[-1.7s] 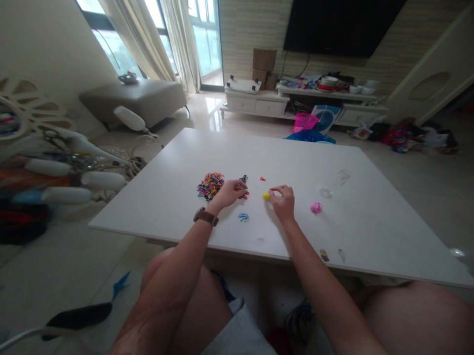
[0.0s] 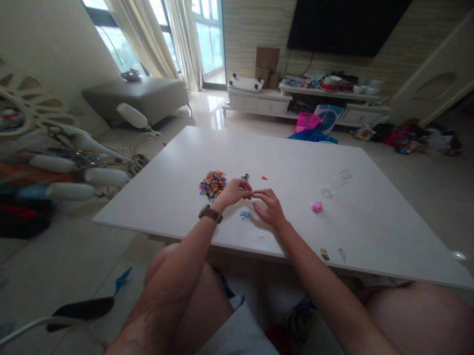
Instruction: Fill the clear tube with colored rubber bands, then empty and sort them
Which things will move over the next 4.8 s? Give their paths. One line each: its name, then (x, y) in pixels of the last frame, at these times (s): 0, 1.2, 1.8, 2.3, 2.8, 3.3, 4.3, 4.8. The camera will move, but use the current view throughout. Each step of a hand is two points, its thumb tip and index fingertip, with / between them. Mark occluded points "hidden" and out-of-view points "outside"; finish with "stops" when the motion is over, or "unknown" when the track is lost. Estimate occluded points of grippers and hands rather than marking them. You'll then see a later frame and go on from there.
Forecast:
black rubber band: (250, 197) (249, 182) (247, 178) hidden hidden hidden hidden hidden
blue rubber band: hidden (235, 171) (237, 174) (247, 183) (248, 191) (249, 213) hidden hidden
left hand: (255, 193)/(251, 193) (236, 167)/(231, 171) (237, 171)/(234, 172) (249, 182)/(246, 182) (251, 187)/(249, 186) (247, 183)/(247, 184) (224, 174)/(226, 174) (215, 196)/(218, 191)
right hand: (254, 203)/(249, 199) (250, 188)/(249, 184) (250, 182)/(248, 180) (250, 194)/(244, 188) (253, 196)/(246, 193) (253, 214)/(249, 217) (249, 216)/(245, 209) (249, 214)/(246, 209)

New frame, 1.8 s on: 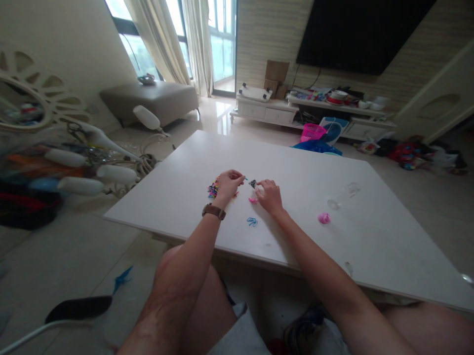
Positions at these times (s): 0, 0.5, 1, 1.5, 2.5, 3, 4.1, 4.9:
blue rubber band: (246, 179) (255, 189) (256, 197) (255, 220) hidden hidden hidden hidden
left hand: (246, 177)/(243, 178) (257, 188)/(254, 188) (259, 193)/(257, 192) (254, 189)/(255, 190) (233, 179)/(235, 179) (222, 200)/(225, 196) (227, 195)/(228, 195) (252, 203)/(255, 204)
right hand: (257, 189)/(256, 186) (257, 201)/(252, 194) (260, 202)/(254, 199) (260, 221)/(256, 223) (255, 223)/(252, 215) (255, 221)/(253, 215) (255, 220)/(253, 214) (261, 214)/(257, 206)

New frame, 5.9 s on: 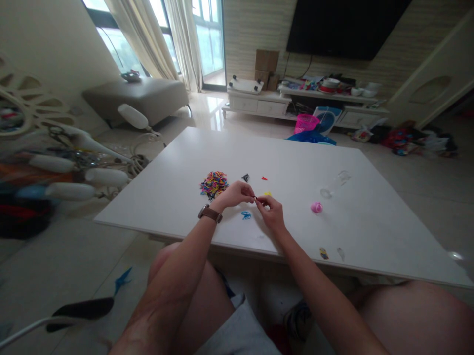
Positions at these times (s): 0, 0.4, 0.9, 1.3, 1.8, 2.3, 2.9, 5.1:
yellow rubber band: (256, 199) (258, 200) (259, 199) (260, 198) (261, 197) (264, 197) (271, 196) hidden
black rubber band: (254, 197) (253, 191) (246, 179) (246, 177) hidden hidden hidden hidden
left hand: (255, 202)/(254, 200) (253, 195)/(252, 194) (246, 181)/(245, 180) (246, 179)/(246, 179) (258, 193)/(258, 193) (243, 193)/(247, 192) (240, 192)/(244, 193) unknown
right hand: (256, 201)/(255, 202) (259, 201)/(257, 202) (259, 200)/(258, 202) (260, 198)/(260, 201) (262, 197)/(261, 199) (264, 197)/(263, 199) (275, 196)/(274, 196) (273, 199)/(272, 198)

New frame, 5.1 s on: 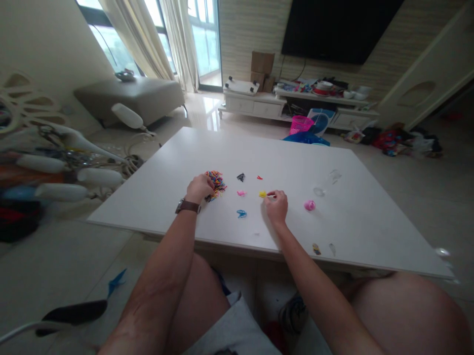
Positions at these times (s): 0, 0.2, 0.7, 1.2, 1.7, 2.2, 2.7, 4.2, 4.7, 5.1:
yellow rubber band: hidden hidden hidden hidden hidden (253, 196) (255, 197) (257, 197) (263, 194) (264, 194)
right hand: (268, 198)/(268, 197) (268, 198)/(267, 197) (268, 198)/(267, 197) (268, 198)/(267, 197) (267, 198)/(266, 197) (254, 198)/(253, 199) (256, 199)/(255, 201) (258, 198)/(257, 199) (266, 194)/(264, 194) (266, 196)/(264, 194)

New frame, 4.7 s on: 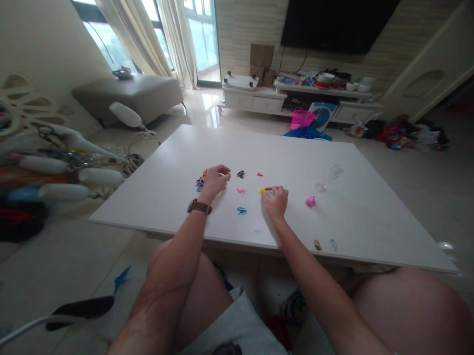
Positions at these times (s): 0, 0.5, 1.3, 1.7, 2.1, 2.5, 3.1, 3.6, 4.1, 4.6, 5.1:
black rubber band: hidden hidden hidden hidden (235, 185) (241, 188) (240, 187) (250, 191) (252, 190) (246, 177) (244, 174)
left hand: (229, 175)/(231, 173) (215, 175)/(216, 174) (220, 190)/(222, 188) (221, 187)/(222, 188) (230, 187)/(231, 188) (238, 190)/(241, 191) (238, 191)/(240, 189) (248, 192)/(249, 190) (242, 183)/(243, 182) (212, 170)/(214, 167) (209, 176)/(210, 175)
right hand: (267, 191)/(264, 191) (266, 192)/(265, 191) (268, 194)/(266, 193) (267, 195)/(265, 193) (265, 195)/(263, 193) (265, 195)/(263, 194) (265, 195)/(263, 194) (253, 197)/(252, 197) (255, 196)/(252, 194) (249, 183)/(247, 180) (244, 179)/(242, 176)

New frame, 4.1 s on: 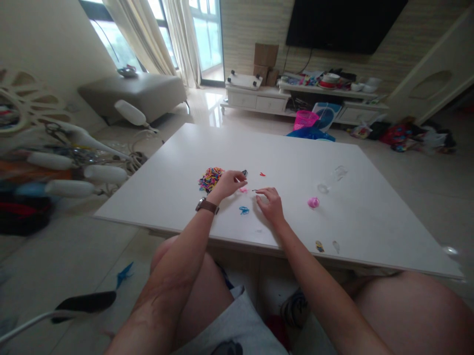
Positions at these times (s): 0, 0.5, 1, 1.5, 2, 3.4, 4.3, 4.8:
black rubber band: (254, 190) (249, 177) (246, 174) hidden hidden hidden hidden hidden
left hand: (245, 183)/(245, 182) (215, 169)/(217, 167) (212, 175)/(213, 174) (212, 184)/(211, 182) (209, 180)/(209, 178) (209, 181)/(211, 180) (211, 178)/(211, 176) (209, 175)/(209, 172)
right hand: (257, 196)/(254, 194) (251, 183)/(250, 179) (246, 179)/(245, 176) (258, 194)/(256, 192) (259, 195)/(257, 193) stops

